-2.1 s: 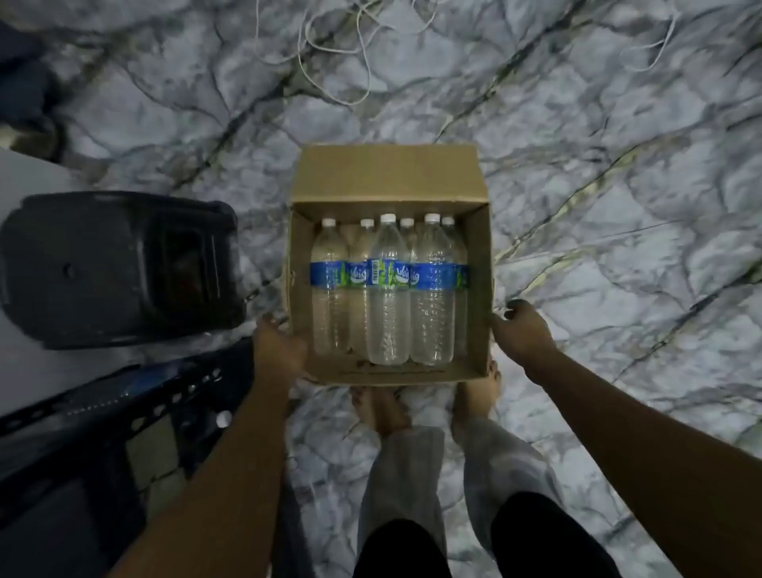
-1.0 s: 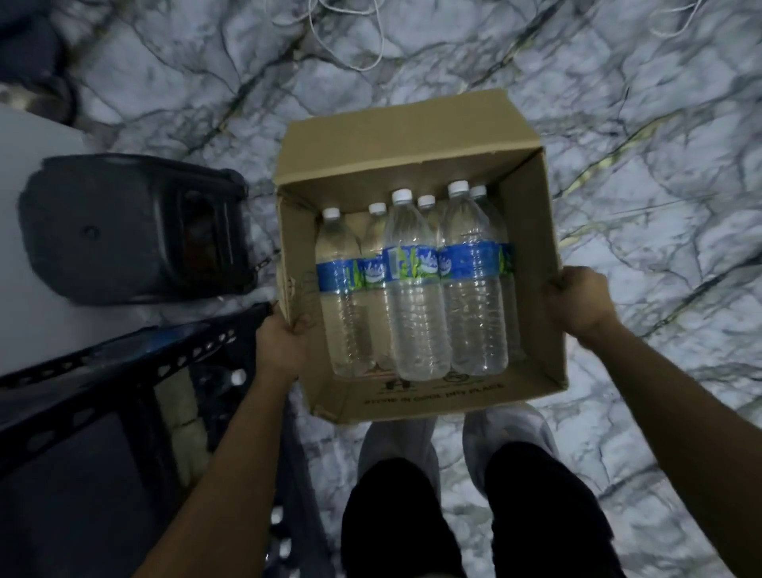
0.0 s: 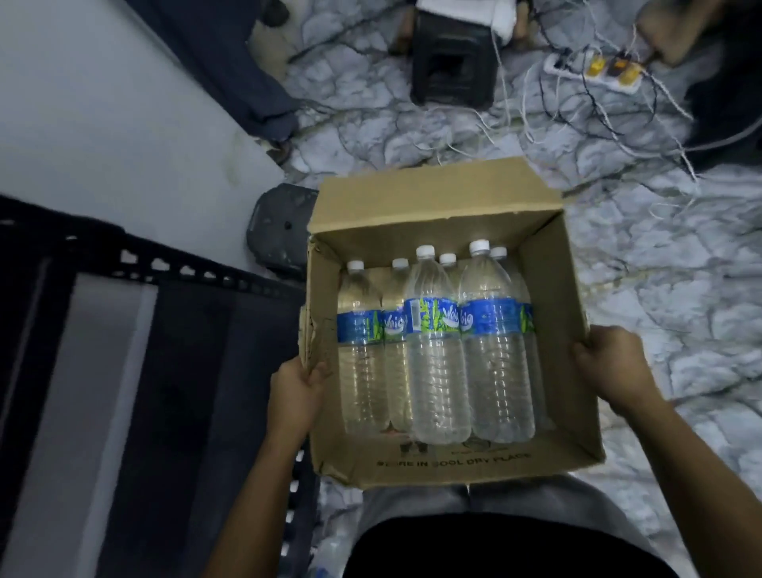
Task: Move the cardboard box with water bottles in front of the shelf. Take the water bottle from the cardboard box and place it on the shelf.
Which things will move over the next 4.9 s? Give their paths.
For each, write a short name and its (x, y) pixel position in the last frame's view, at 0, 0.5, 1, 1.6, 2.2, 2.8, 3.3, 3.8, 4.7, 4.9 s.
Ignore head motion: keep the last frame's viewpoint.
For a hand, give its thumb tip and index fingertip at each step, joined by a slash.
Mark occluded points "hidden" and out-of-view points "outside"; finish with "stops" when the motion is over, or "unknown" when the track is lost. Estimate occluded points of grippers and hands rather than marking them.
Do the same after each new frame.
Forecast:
open cardboard box: (448, 334) (456, 425) outside outside (389, 472) (387, 466) (387, 456) stops
water bottle with blue label: (435, 344) (455, 459) outside outside (397, 487) (399, 476) (400, 467) (403, 458) outside outside
water bottle with blue label: (493, 343) (502, 410) (484, 545) (429, 560) (401, 455) (402, 446) (405, 434) (406, 429) (386, 523) outside
water bottle with blue label: (455, 298) (425, 387) (412, 550) (385, 571) (379, 464) (382, 454) (384, 444) stops
water bottle with blue label: (526, 334) (513, 350) (477, 440) (430, 465) (406, 407) (408, 400) (412, 389) stops
water bottle with blue label: (362, 347) (391, 500) outside outside (399, 509) (400, 496) stops
water bottle with blue label: (398, 344) (422, 473) outside outside (399, 493) (400, 481) (403, 471) stops
left hand: (319, 363)/(324, 364) (363, 575)/outside outside outside (403, 556)/(409, 551) (408, 533)/(404, 537) (421, 471)/(409, 489) (418, 450)/(409, 462) outside outside
right hand: (582, 345)/(588, 363) (575, 339)/(599, 357) (511, 429)/(534, 444) (436, 471)/(458, 479) (411, 411)/(422, 414) (417, 412)/(427, 406) (422, 445)/(416, 416) (414, 447)/(414, 423) (409, 542)/(389, 513) outside

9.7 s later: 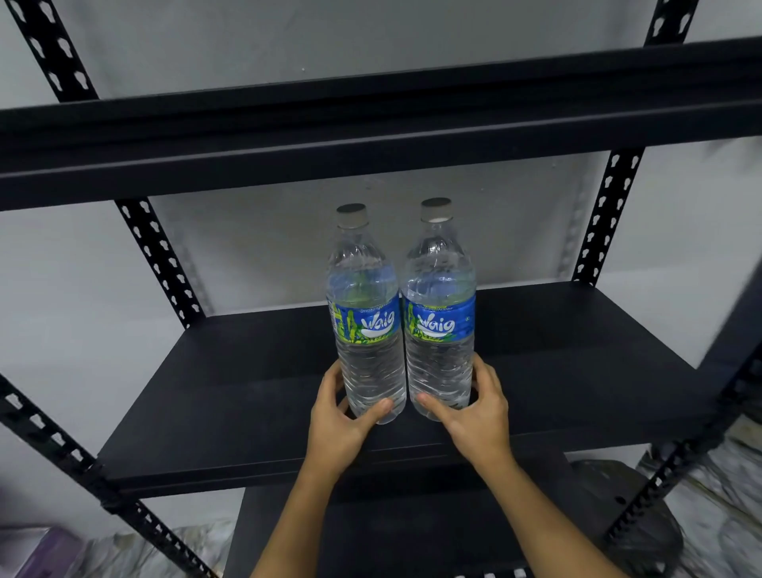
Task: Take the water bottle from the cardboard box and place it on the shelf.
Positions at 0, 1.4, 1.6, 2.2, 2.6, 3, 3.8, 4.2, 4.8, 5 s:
water bottle with blue label: (366, 322) (367, 322) (375, 319) (507, 265) (517, 239) stops
water bottle with blue label: (438, 319) (440, 319) (447, 317) (563, 263) (567, 238) (566, 229) (571, 233) stops
left hand: (389, 405)/(354, 361) (390, 410)/(369, 363) (398, 407)/(377, 362) (519, 341)/(498, 306) (527, 308)/(509, 284) (524, 300)/(501, 277) (522, 365)/(501, 343) (506, 458)/(484, 415) outside outside
right hand: (417, 398)/(458, 347) (431, 402)/(457, 351) (438, 398)/(460, 348) (547, 336)/(560, 301) (557, 303)/(571, 277) (556, 294)/(572, 270) (572, 359)/(576, 338) (573, 441)/(575, 411) outside outside

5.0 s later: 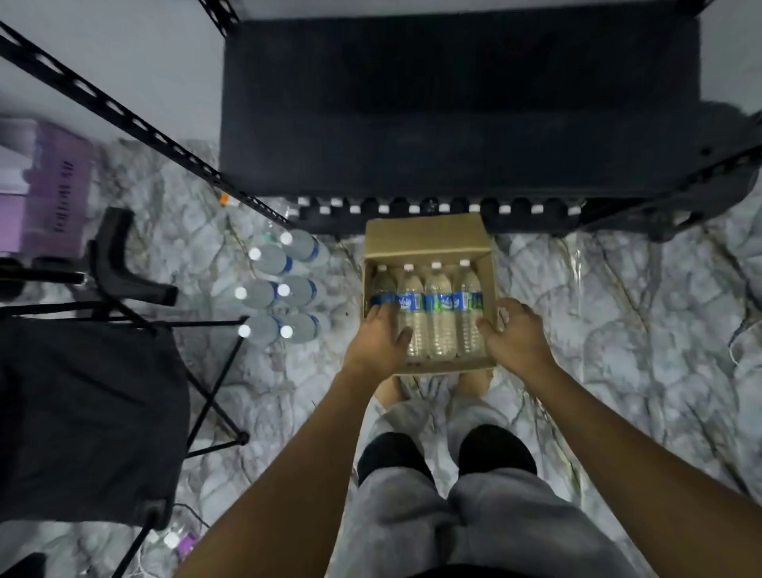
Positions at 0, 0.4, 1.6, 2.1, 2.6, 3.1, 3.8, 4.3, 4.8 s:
water bottle with blue label: (441, 311) (441, 311) (435, 293) (433, 307) (432, 311) (426, 321) hidden hidden hidden
water bottle with blue label: (470, 309) (470, 309) (459, 301) (461, 314) (471, 321) (501, 307) hidden hidden hidden
left hand: (408, 329)/(399, 309) (433, 308)/(421, 294) (449, 302)/(432, 288) (445, 329)/(426, 309) (443, 336)/(422, 310) (435, 339)/(397, 283) unknown
right hand: (479, 321)/(495, 303) (461, 303)/(475, 300) (445, 294)/(461, 279) (454, 328)/(469, 297) (465, 339)/(483, 310) (475, 333)/(506, 271) unknown

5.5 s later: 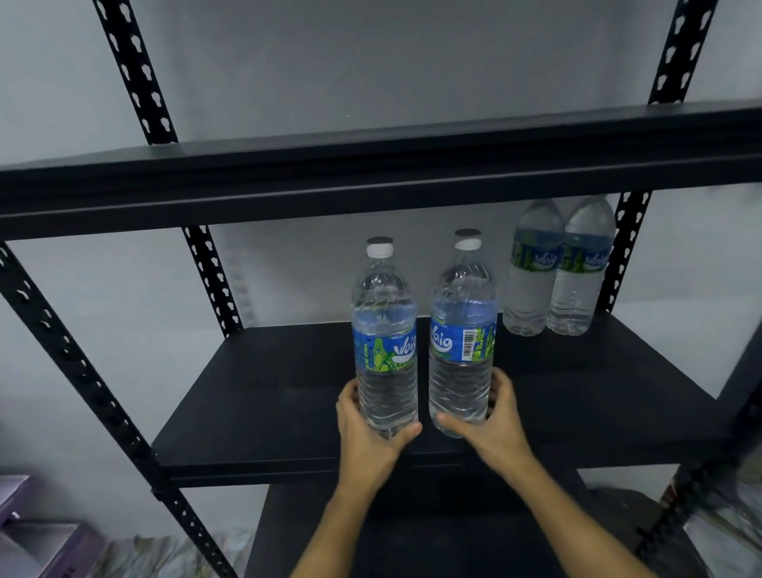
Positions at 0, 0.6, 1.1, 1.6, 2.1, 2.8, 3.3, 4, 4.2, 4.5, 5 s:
water bottle with blue label: (385, 344) (387, 341) (394, 338) (392, 340) (390, 339) (391, 341) (390, 338) (392, 299) (392, 286) (389, 273) (388, 266)
water bottle with blue label: (462, 341) (462, 339) (461, 338) (456, 338) (455, 338) (454, 338) (453, 335) (442, 298) (439, 286) (432, 272) (429, 264)
left hand: (426, 429)/(366, 375) (420, 428)/(372, 378) (419, 433)/(378, 375) (414, 429)/(377, 375) (414, 429)/(377, 375) (413, 429)/(378, 374) (413, 426)/(382, 373) (411, 375)/(388, 339) (408, 361)/(390, 328) (404, 339)/(385, 313) (403, 329)/(384, 304)
right hand: (434, 423)/(480, 365) (437, 419)/(479, 367) (438, 419)/(480, 367) (439, 423)/(467, 362) (434, 419)/(470, 366) (440, 419)/(468, 369) (441, 414)/(469, 371) (433, 369)/(450, 338) (430, 356)/(446, 328) (426, 334)/(437, 311) (424, 324)/(436, 301)

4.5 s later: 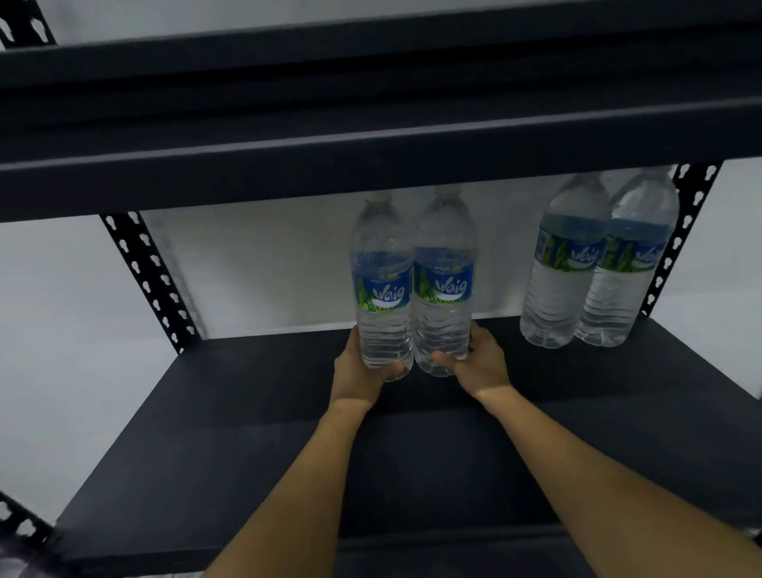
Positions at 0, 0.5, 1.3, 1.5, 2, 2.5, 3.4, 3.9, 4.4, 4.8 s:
left hand: (403, 366)/(378, 329) (401, 351)/(376, 317) (429, 503)/(400, 451) outside/(406, 510) outside outside outside outside outside outside
right hand: (431, 358)/(445, 327) (428, 344)/(443, 312) (475, 475)/(487, 434) (491, 554)/(499, 497) outside outside outside outside outside outside

